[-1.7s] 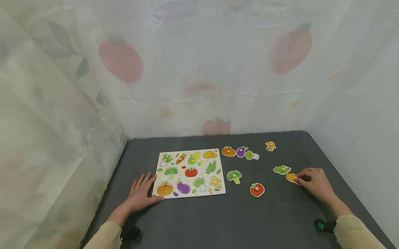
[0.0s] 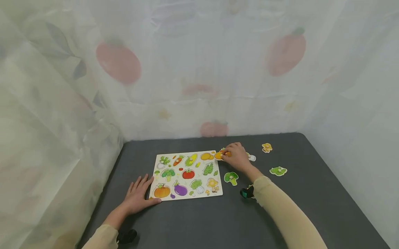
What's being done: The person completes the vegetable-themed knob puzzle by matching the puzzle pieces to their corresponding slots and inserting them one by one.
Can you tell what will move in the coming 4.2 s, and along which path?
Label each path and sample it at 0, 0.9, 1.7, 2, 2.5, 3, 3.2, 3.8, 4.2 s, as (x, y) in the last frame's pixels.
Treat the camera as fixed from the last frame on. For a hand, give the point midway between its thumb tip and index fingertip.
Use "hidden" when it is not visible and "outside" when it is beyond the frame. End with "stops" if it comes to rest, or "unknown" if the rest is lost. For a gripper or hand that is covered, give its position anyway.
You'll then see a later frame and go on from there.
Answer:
yellow-orange potato puzzle piece: (221, 156) (209, 155) (207, 156) stops
right hand: (217, 156) (207, 156) (204, 157) stops

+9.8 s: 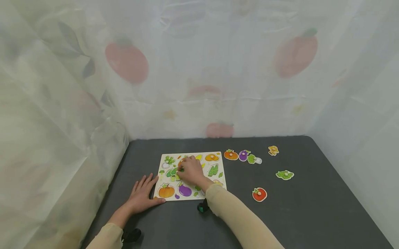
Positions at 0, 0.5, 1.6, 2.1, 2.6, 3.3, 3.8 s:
right hand: (173, 173) (170, 174) (167, 174) (167, 174) (167, 174) (167, 174) (178, 164)

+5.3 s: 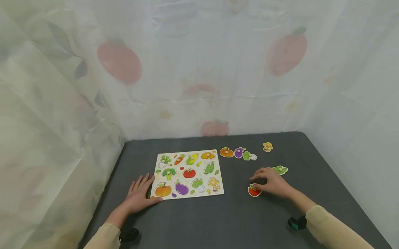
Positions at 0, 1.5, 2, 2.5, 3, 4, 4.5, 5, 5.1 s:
red tomato puzzle piece: (255, 190) (255, 190) (255, 190) (255, 190) (236, 174) (192, 173) stops
right hand: (248, 184) (251, 191) (252, 191) (251, 191) (232, 176) (187, 173) (186, 173) stops

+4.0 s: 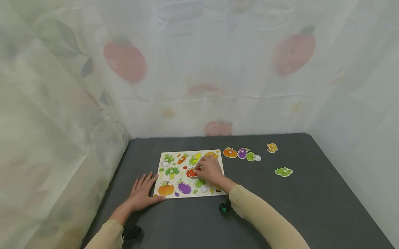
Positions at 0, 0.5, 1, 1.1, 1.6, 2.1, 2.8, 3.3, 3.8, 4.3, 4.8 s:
right hand: (190, 173) (189, 173) (187, 173) (187, 173) (187, 173) (188, 173) (193, 170) (245, 162) (280, 171) (283, 173) (283, 173)

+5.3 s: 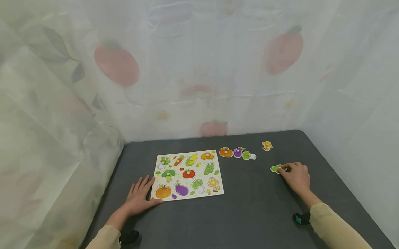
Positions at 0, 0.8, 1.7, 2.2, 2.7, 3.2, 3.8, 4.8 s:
green pea pod puzzle piece: (279, 169) (279, 169) (235, 160) (215, 165) (210, 168) stops
right hand: (278, 170) (278, 170) (232, 160) (213, 164) (207, 168) (206, 168) (206, 168) (220, 155)

